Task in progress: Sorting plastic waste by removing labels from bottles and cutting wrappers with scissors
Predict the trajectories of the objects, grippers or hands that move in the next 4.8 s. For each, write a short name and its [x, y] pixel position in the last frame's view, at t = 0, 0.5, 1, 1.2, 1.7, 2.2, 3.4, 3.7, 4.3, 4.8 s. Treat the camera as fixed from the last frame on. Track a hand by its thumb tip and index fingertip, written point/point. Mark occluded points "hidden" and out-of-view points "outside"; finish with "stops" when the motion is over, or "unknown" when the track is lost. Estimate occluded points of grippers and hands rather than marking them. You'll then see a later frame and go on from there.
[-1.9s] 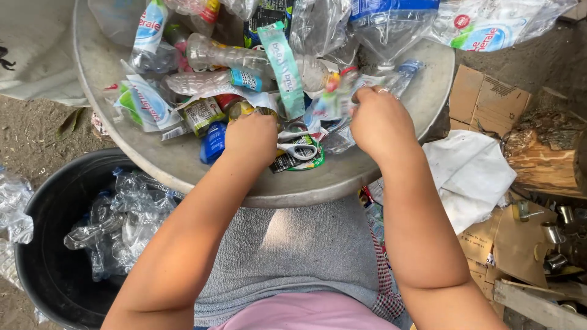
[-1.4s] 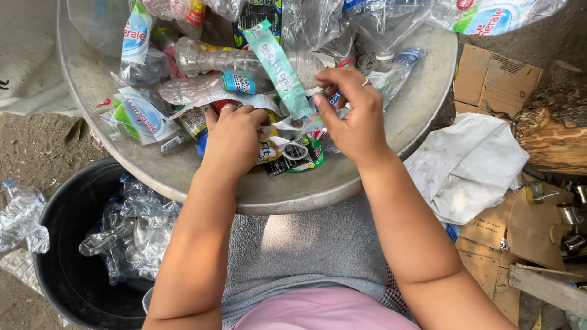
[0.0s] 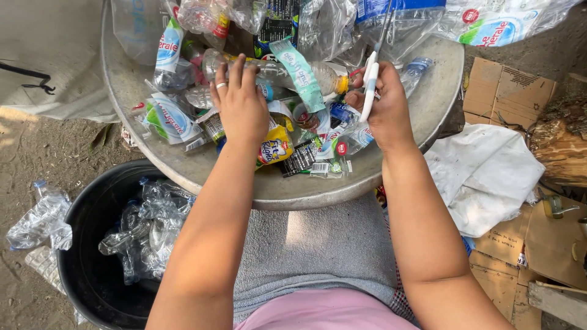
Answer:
white-handled scissors: [371, 73] [361, 77] [370, 76] [361, 87] [302, 146] [303, 150] [289, 153] hidden hidden hidden
large clear oil bottle with yellow label and cap: [280, 75] [276, 81] [281, 79] [293, 37] [222, 51] [246, 53] [262, 41] [246, 69] [266, 85] [273, 92]
mint green wrapper strip: [298, 75] [298, 75] [298, 75] [284, 21] hidden hidden hidden hidden hidden hidden
left hand: [256, 91]/[255, 68] [259, 100]/[264, 77] [269, 93]/[264, 68] [258, 84]/[237, 63] [194, 76]/[206, 69] [219, 80]/[219, 69] [189, 85]/[247, 94] [257, 101]/[251, 70] [268, 110]/[266, 81] [271, 112]/[271, 87]
right hand: [348, 91]/[362, 71] [336, 95]/[351, 75] [347, 88]/[358, 72] [338, 102]/[351, 73] [323, 148]/[311, 135] [321, 156]/[314, 143] [297, 82]/[309, 40] [282, 86]/[296, 48] [279, 85]/[281, 68] [285, 88]/[290, 71]

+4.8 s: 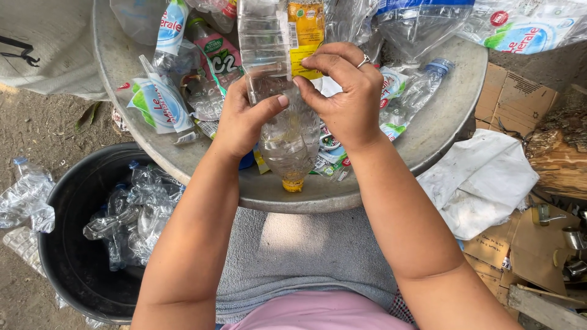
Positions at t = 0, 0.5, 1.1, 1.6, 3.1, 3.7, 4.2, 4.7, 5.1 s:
large clear oil bottle with yellow label and cap: [284, 82] [283, 85] [282, 89] [283, 88] [288, 83] [288, 90] [290, 90] [293, 92] [297, 88]
left hand: [282, 105]/[282, 77] [283, 104]/[284, 79] [286, 104]/[285, 76] [292, 108]/[285, 79] [292, 114]/[290, 78] [295, 118]/[288, 82] [297, 118]/[289, 82] [304, 128]/[294, 89] [302, 123]/[297, 84]
right hand: [299, 79]/[307, 60] [302, 84]/[305, 62] [310, 79]/[310, 63] [307, 78]/[307, 76] [329, 62]/[325, 58] [308, 78]/[308, 73] [315, 84]/[315, 66] [314, 79]/[315, 79] [323, 77]/[322, 73]

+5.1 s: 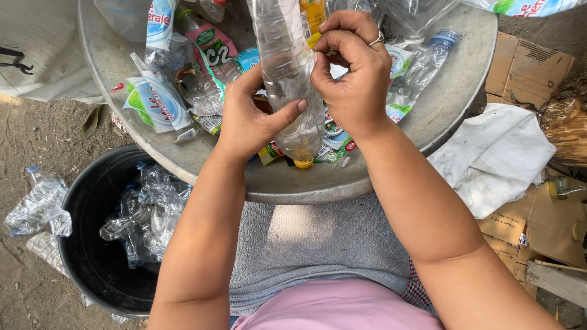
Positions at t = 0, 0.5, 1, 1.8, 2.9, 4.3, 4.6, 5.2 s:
large clear oil bottle with yellow label and cap: [292, 72] [291, 67] [289, 60] [292, 59] [291, 58] [286, 58] [287, 59] [280, 54]
left hand: [300, 108]/[291, 66] [301, 113]/[290, 63] [301, 115]/[284, 58] [312, 128]/[290, 74] [300, 126]/[293, 65] [293, 119]/[285, 60] [285, 116]/[281, 58] [263, 92]/[265, 47]
right hand: [318, 57]/[316, 52] [293, 64]/[314, 42] [317, 48]/[320, 47] [308, 43]/[319, 30] [315, 30]/[320, 34] [331, 31]/[332, 28] [345, 27]/[341, 25] [368, 25]/[357, 14]

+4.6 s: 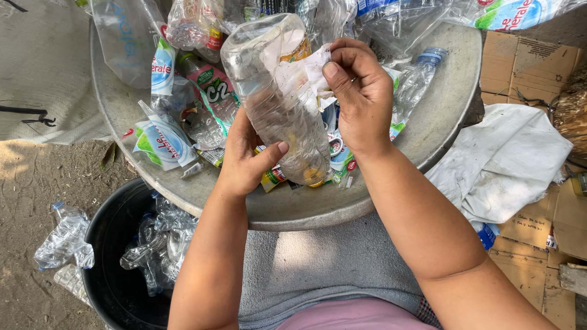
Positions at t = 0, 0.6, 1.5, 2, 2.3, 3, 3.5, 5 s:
large clear oil bottle with yellow label and cap: [278, 99] [271, 97] [256, 139] [232, 64] [240, 77] [245, 74] [243, 69] [234, 66]
left hand: [281, 152]/[273, 98] [258, 133]/[257, 91] [267, 139]/[272, 141] [260, 128]/[255, 84] [253, 111]/[248, 95] [261, 115]/[243, 87] [261, 107]/[245, 87] [286, 129]/[246, 85]
right hand: [327, 70]/[324, 68] [350, 64]/[339, 55] [286, 98]/[317, 29] [281, 104]/[304, 68] [289, 95]/[295, 73] [284, 119]/[278, 114] [302, 96]/[303, 96] [275, 103]/[287, 83]

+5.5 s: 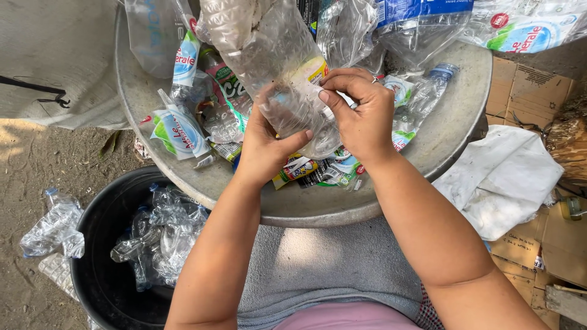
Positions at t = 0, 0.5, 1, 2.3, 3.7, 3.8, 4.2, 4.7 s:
large clear oil bottle with yellow label and cap: [273, 66] [272, 60] [267, 60] [280, 68] [307, 77] [308, 79] [304, 80] [302, 80]
left hand: [308, 133]/[282, 86] [307, 133]/[276, 86] [308, 133]/[274, 87] [311, 142]/[294, 101] [295, 124]/[285, 89] [297, 126]/[288, 90] [290, 125]/[285, 90] [290, 125]/[282, 89]
right hand: [320, 89]/[323, 92] [331, 83]/[333, 87] [325, 86]/[338, 94] [328, 92]/[349, 100] [327, 100]/[326, 100] [326, 100]/[328, 102] [330, 100]/[327, 98] [325, 102]/[324, 96]

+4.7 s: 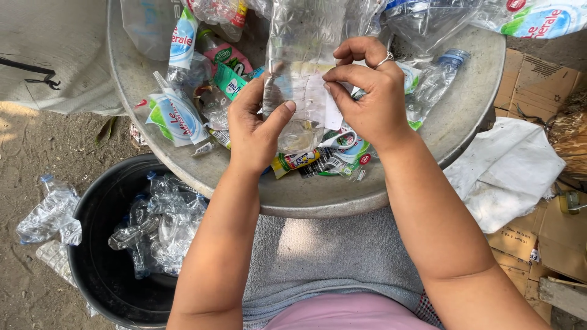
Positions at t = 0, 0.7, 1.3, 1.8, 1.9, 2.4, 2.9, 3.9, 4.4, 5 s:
large clear oil bottle with yellow label and cap: [303, 62] [301, 59] [301, 59] [302, 62] [300, 61] [279, 57] [276, 60] [277, 57] [305, 53] [295, 55]
left hand: [288, 110]/[281, 72] [285, 107]/[280, 67] [287, 108]/[279, 69] [284, 110]/[280, 70] [282, 110]/[278, 70] [274, 104]/[258, 62] [274, 104]/[256, 63] [274, 106]/[255, 65] [301, 107]/[281, 65] [308, 110]/[290, 73]
right hand: [326, 87]/[325, 80] [325, 92]/[325, 90] [328, 82]/[328, 75] [337, 81]/[327, 85] [337, 82]/[329, 85] [362, 50]/[373, 56] [352, 61]/[357, 60] [402, 43]/[396, 72] [323, 79]/[341, 54] [323, 75]/[348, 83]

